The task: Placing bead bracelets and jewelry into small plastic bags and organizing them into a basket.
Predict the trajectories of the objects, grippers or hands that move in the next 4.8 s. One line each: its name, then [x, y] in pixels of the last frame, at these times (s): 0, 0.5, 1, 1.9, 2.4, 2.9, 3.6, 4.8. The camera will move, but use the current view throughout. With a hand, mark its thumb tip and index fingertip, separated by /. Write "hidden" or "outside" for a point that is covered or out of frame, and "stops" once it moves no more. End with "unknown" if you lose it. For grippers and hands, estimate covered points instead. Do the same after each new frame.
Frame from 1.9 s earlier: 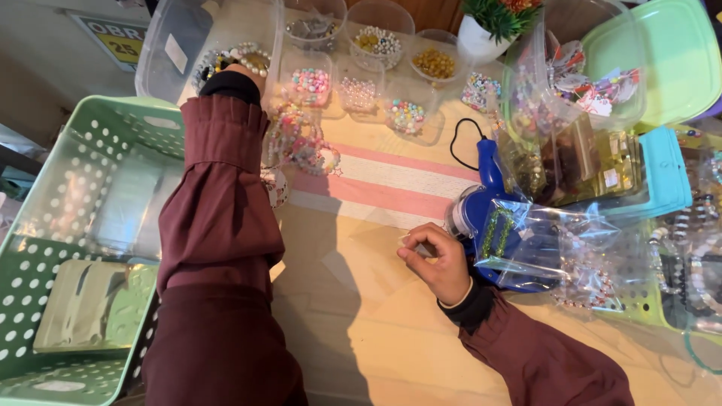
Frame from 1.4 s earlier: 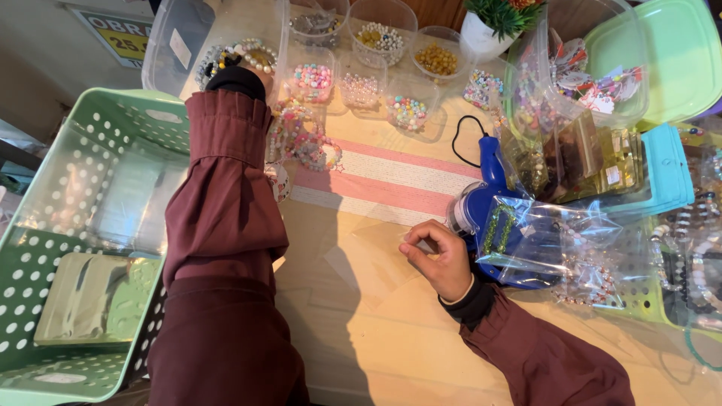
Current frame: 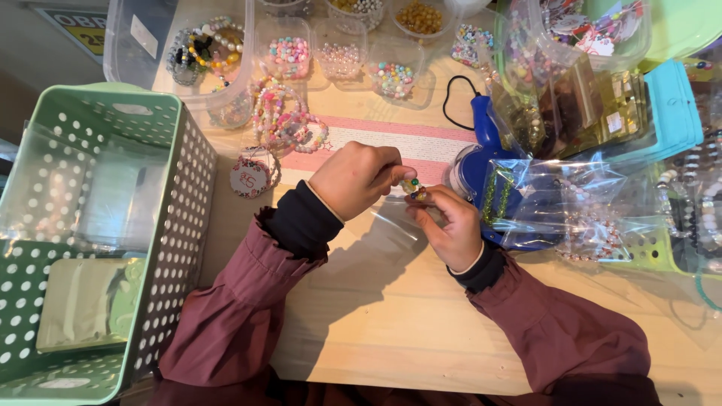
multicolored bead bracelet: [413, 187] [433, 175] [439, 193] [438, 174] [424, 199] [420, 188] [517, 200] [605, 191]
small clear plastic bag: [397, 220] [409, 199] [410, 186] [418, 199] [420, 207] [424, 202] [522, 198] [598, 194]
left hand: [413, 175]/[395, 180] [410, 191]/[412, 154] [406, 214]/[411, 189] [420, 215]/[425, 190] [421, 211]/[428, 189] [415, 194]/[422, 184] [409, 186]/[421, 166] [234, 24]/[217, 7]
right hand: [412, 211]/[413, 199] [424, 197]/[417, 198] [438, 182]/[433, 177] [450, 180]/[457, 177] [437, 198]/[437, 193] [436, 197]/[444, 161] [557, 183]/[560, 175] [378, 245]/[380, 236]

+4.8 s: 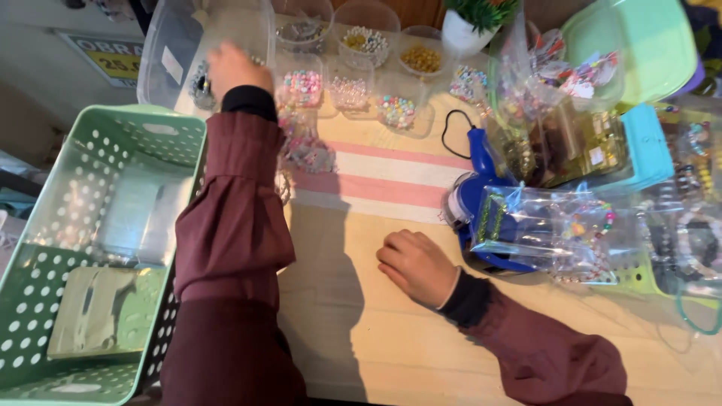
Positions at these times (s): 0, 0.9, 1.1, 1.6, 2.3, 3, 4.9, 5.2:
small clear plastic bag: hidden hidden hidden hidden hidden hidden [377, 201] [368, 189]
left hand: [256, 69]/[242, 55] [239, 53]/[231, 52] [347, 84]/[350, 87] [395, 237]/[388, 207] [175, 266]/[182, 199] [191, 231]/[199, 223] [360, 196]/[362, 185] [367, 201]/[358, 190]
right hand: [381, 271]/[383, 262] [374, 264]/[375, 255] [399, 236]/[400, 208] [405, 229]/[400, 210] [394, 236]/[391, 220] [395, 237]/[391, 220] [469, 400]/[470, 379] unknown

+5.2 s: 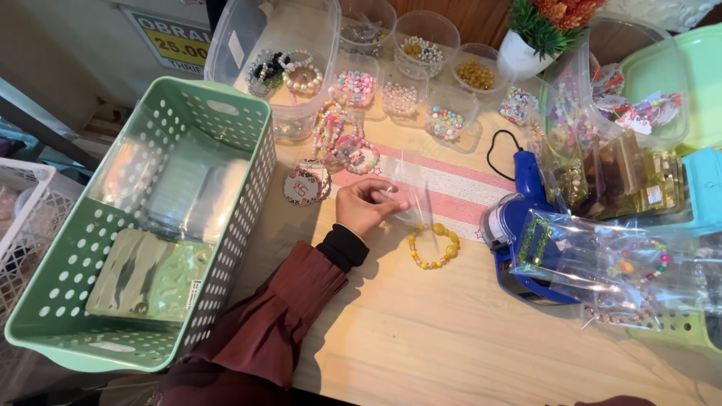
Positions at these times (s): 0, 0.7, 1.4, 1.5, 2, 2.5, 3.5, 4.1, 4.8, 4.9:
yellow bead bracelet: [433, 246] [429, 244] [418, 260] [421, 256] [414, 246] [427, 228] [469, 237] [473, 237] [474, 223] [479, 221]
small clear plastic bag: [406, 192] [401, 188] [406, 188] [404, 185] [403, 183] [418, 199] [425, 227] [433, 264] [424, 257] [425, 255]
left hand: [403, 204]/[396, 191] [388, 187]/[387, 183] [391, 191]/[391, 188] [390, 190]/[391, 188] [393, 191]/[392, 192] [393, 199]/[395, 199] [404, 237]/[413, 193] [422, 259]/[429, 244] [419, 243]/[426, 219] [418, 241]/[424, 216]

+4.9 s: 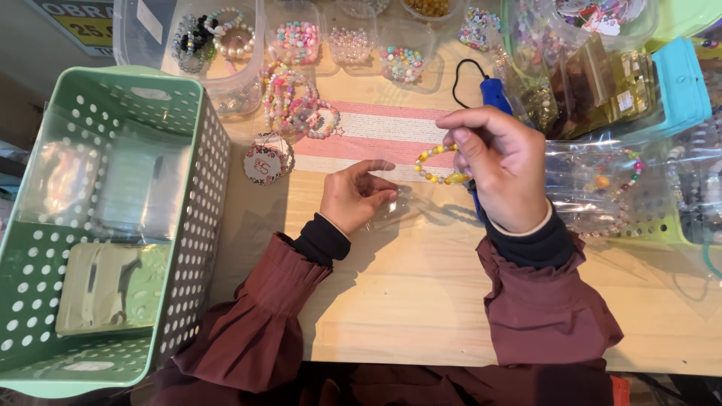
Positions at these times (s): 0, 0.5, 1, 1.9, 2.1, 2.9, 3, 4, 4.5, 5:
yellow bead bracelet: [443, 164] [434, 159] [410, 174] [400, 182] [401, 189] [519, 120] [575, 91] [570, 121] stops
small clear plastic bag: [400, 208] [399, 206] [407, 208] [405, 202] [405, 199] [525, 119] [574, 94] [573, 111] stops
left hand: [390, 195]/[392, 169] [390, 190]/[389, 162] [404, 210]/[404, 165] [405, 208]/[403, 170] [394, 195]/[396, 163] [377, 172]/[383, 158] [375, 172]/[381, 159] [265, 39]/[251, 1] [244, 23]/[226, 5] [234, 24]/[216, 13]
right hand: [453, 134]/[443, 126] [447, 132]/[439, 125] [425, 163]/[410, 160] [415, 170]/[397, 150] [408, 177]/[396, 145] [576, 116]/[568, 92] [640, 103]/[639, 78] [348, 204]/[339, 184] [341, 199]/[337, 179] [342, 203]/[339, 184]

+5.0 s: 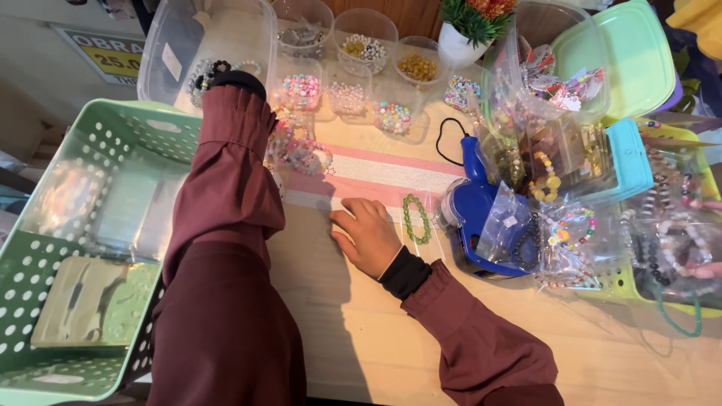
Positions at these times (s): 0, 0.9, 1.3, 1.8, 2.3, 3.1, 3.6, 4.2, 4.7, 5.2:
white pearl bracelet: hidden [378, 202] [359, 227] [359, 228] [357, 228] [365, 222] [376, 224] [377, 227] [378, 221] [395, 205]
small clear plastic bag: hidden hidden hidden hidden hidden [355, 262] [349, 209] [356, 218] [363, 226] [357, 254]
left hand: [252, 68]/[237, 58] [370, 183]/[362, 183] [258, 288]/[249, 252] [176, 264]/[192, 218] [163, 250]/[156, 246] [326, 274]/[326, 253] [361, 228]/[353, 211] [361, 237]/[355, 200] [347, 221]/[350, 213] [365, 239]/[359, 226]
right hand: [335, 237]/[333, 219] [383, 192]/[377, 175] [364, 223]/[355, 213] [360, 223]/[353, 214] [360, 224]/[352, 214] [363, 215]/[360, 202] [377, 203]/[369, 209] [364, 219]/[360, 219] [386, 197]/[383, 189] [422, 181]/[415, 174]

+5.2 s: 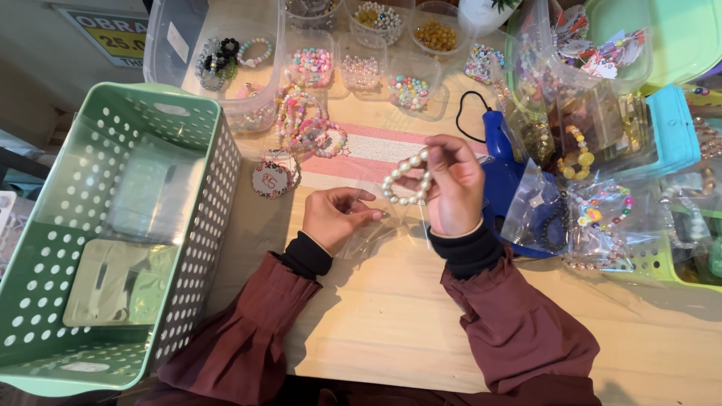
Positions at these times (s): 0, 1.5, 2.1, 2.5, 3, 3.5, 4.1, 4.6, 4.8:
white pearl bracelet: [408, 178] [403, 189] [417, 174] [422, 168] [403, 189] [429, 173] [393, 203] [373, 205] [389, 214]
small clear plastic bag: [370, 229] [378, 234] [380, 220] [380, 228] [383, 229] [381, 229] [383, 225] [370, 200] [387, 212]
left hand: [378, 214]/[372, 200] [385, 227]/[383, 208] [374, 217]/[367, 192] [382, 223]/[375, 190] [378, 217]/[377, 190] [380, 219]/[374, 190] [381, 220]/[374, 187] [353, 185]/[361, 178] [344, 183]/[350, 170]
right hand: [437, 150]/[430, 143] [412, 164]/[412, 156] [437, 151]/[439, 141] [449, 148]/[453, 138] [415, 167]/[413, 157] [457, 148]/[457, 140] [401, 181]/[397, 171] [379, 199]/[384, 154] [403, 192]/[405, 179]

